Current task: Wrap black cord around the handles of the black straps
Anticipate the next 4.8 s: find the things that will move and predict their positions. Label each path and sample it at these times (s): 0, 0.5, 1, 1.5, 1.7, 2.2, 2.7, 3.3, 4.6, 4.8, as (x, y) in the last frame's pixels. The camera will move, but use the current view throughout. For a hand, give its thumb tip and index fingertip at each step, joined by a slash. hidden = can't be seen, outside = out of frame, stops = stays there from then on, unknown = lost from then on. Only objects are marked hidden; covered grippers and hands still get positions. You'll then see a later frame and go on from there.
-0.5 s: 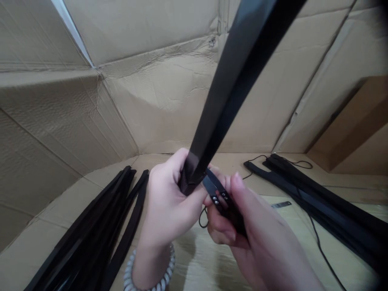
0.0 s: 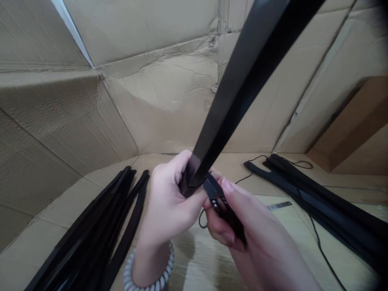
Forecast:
black curved strap with wrapped handle: (199, 164) (202, 165) (204, 166) (200, 167) (197, 167) (195, 166) (195, 166) (185, 165) (189, 163) (191, 164)
black thread snips: (221, 203) (226, 206) (231, 204) (228, 204) (225, 202) (223, 200) (222, 197) (217, 192) stops
long black cord: (202, 217) (208, 186) (212, 183) (210, 183) (205, 221) stops
left hand: (207, 185)/(212, 181) (215, 182)/(214, 182) (233, 180)/(222, 178) (225, 174)/(220, 176) (222, 178)/(218, 179) (214, 176)/(213, 176) (214, 177)/(215, 177) (197, 173)/(202, 169) (210, 170)/(207, 171) (209, 171)/(208, 173)
right hand: (215, 173)/(216, 212) (226, 176)/(211, 202) (234, 178)/(218, 208) (235, 179)/(216, 204) (229, 174)/(213, 201) (224, 171)/(218, 206) (218, 170)/(222, 213) (217, 175)/(230, 214) (218, 171)/(229, 211) (216, 170)/(225, 208)

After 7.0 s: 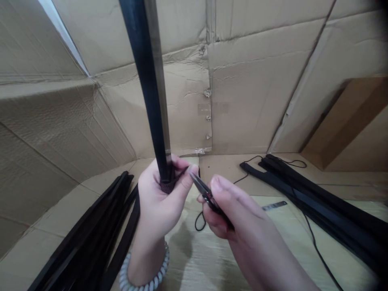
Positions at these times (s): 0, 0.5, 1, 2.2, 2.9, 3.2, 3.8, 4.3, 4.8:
black curved strap with wrapped handle: (166, 166) (170, 170) (179, 171) (176, 162) (202, 170) (207, 172) (205, 180) (222, 180) (221, 181)
black thread snips: (209, 197) (208, 198) (208, 193) (229, 218) stops
long black cord: (200, 219) (200, 219) (199, 219) (202, 212) (209, 218) stops
short black cord end: hidden hidden (183, 191) (181, 172) (207, 173) (212, 173) (211, 179) (225, 182) (221, 183)
left hand: (194, 168)/(187, 171) (195, 170)/(193, 173) (199, 174)/(198, 175) (202, 162)/(194, 165) (216, 180)/(214, 162) (218, 173)/(212, 160) (204, 170)/(204, 164) (224, 176)/(227, 164) (220, 176)/(226, 172)
right hand: (208, 176)/(213, 212) (208, 177)/(215, 212) (206, 173)/(203, 202) (213, 178)/(213, 183) (214, 176)/(209, 179) (216, 177)/(211, 183) (219, 184)/(209, 186) (222, 182)/(238, 189) (220, 181)/(210, 168)

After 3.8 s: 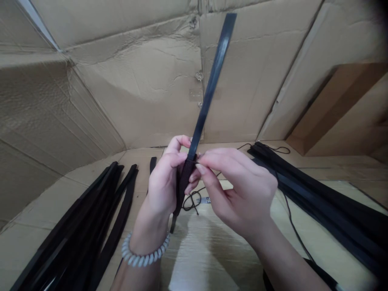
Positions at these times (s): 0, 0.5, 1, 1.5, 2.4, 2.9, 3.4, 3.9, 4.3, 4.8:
black curved strap with wrapped handle: (190, 163) (207, 162) (205, 164) (211, 161) (207, 160) (195, 163) (215, 160) (221, 163) stops
flat metal threading tool: hidden hidden hidden hidden (249, 190) (255, 185) hidden (320, 154) stops
short black cord end: (196, 162) (210, 165) (206, 165) (210, 155) hidden hidden hidden hidden hidden hidden
left hand: (189, 153)/(189, 148) (208, 158)/(214, 148) (204, 158)/(212, 154) (211, 143)/(214, 141) (205, 140)/(217, 145) (194, 141)/(209, 151) (216, 147)/(231, 148) (219, 151)/(238, 149) (220, 151)/(239, 149) (222, 152)/(240, 154)
right hand: (204, 167)/(194, 169) (206, 164)/(223, 171) (204, 163)/(195, 151) (205, 154)/(211, 150) (250, 187)/(257, 198) (247, 169)/(239, 168) unknown

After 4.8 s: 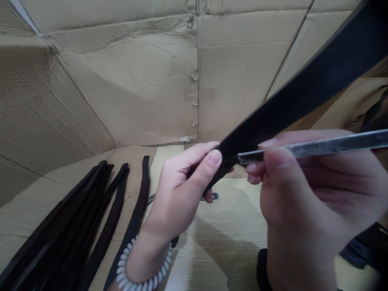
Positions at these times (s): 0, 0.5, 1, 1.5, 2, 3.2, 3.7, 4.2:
flat metal threading tool: (312, 149) (319, 142) (318, 134) (305, 132) (322, 135) (329, 151) (333, 152) (323, 150)
left hand: (225, 148)/(241, 151) (217, 147)/(240, 146) (220, 151)/(237, 150) (223, 151)/(234, 149) (219, 150)/(229, 150) (223, 151)/(235, 150) stops
right hand: (258, 151)/(275, 146) (253, 149)/(264, 145) (253, 144)/(285, 137) (242, 147)/(268, 137) (264, 142)/(274, 141) (245, 148)/(257, 158) (252, 148)/(262, 161) (245, 151)/(254, 165)

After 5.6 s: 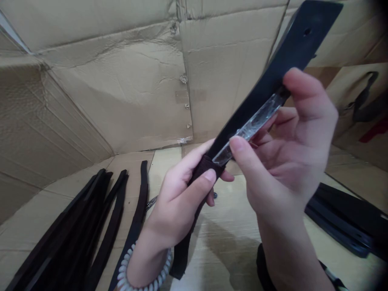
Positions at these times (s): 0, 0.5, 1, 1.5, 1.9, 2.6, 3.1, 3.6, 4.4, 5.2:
black curved strap with wrapped handle: (210, 163) (216, 162) (216, 161) (204, 157) (189, 154) (199, 158) (208, 154) (198, 162) (195, 166) (190, 163)
flat metal threading tool: (253, 124) (284, 119) (301, 114) (246, 130) (210, 154) (225, 148) (227, 143) (213, 149) (206, 151) (199, 157)
short black cord end: (209, 159) (218, 160) (207, 171) (194, 163) (176, 155) (178, 144) (173, 142) (191, 152) (185, 160) (183, 161)
left hand: (221, 166)/(225, 139) (223, 172)/(213, 147) (220, 168)/(213, 163) (210, 161)/(198, 159) (197, 155)/(186, 151) (169, 142)/(175, 128) (146, 136)/(157, 147) (191, 174)/(194, 162) (178, 171)/(188, 165) (178, 168)/(179, 177)
right hand: (230, 139)/(282, 74) (276, 122)/(352, 61) unknown

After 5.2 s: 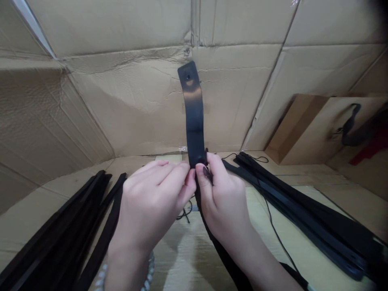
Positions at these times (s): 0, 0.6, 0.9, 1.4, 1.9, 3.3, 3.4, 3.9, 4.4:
black curved strap with wrapped handle: (199, 170) (203, 172) (201, 173) (207, 173) (210, 171) (205, 168) (208, 165) (215, 160) (183, 174)
flat metal threading tool: (207, 166) (216, 166) (222, 166) (225, 160) (226, 160) (233, 175) (235, 177) (239, 178) (247, 222)
short black cord end: (194, 167) (200, 159) (194, 165) (202, 159) (197, 151) (197, 149) (204, 146) (220, 155) (171, 155)
left hand: (190, 174)/(190, 181) (187, 163)/(190, 170) (183, 161)/(187, 167) (194, 168)/(194, 169) (188, 162)/(191, 160) (190, 168)/(195, 168) (194, 166)/(197, 166) (212, 177)/(188, 163) (173, 153)/(155, 164)
right hand: (197, 165)/(194, 166) (207, 159)/(205, 176) (205, 155)/(200, 177) (208, 150)/(206, 175) (209, 148)/(193, 168) (207, 162)/(196, 161) (207, 165)/(201, 158) (212, 164)/(211, 164) (181, 188)/(190, 140)

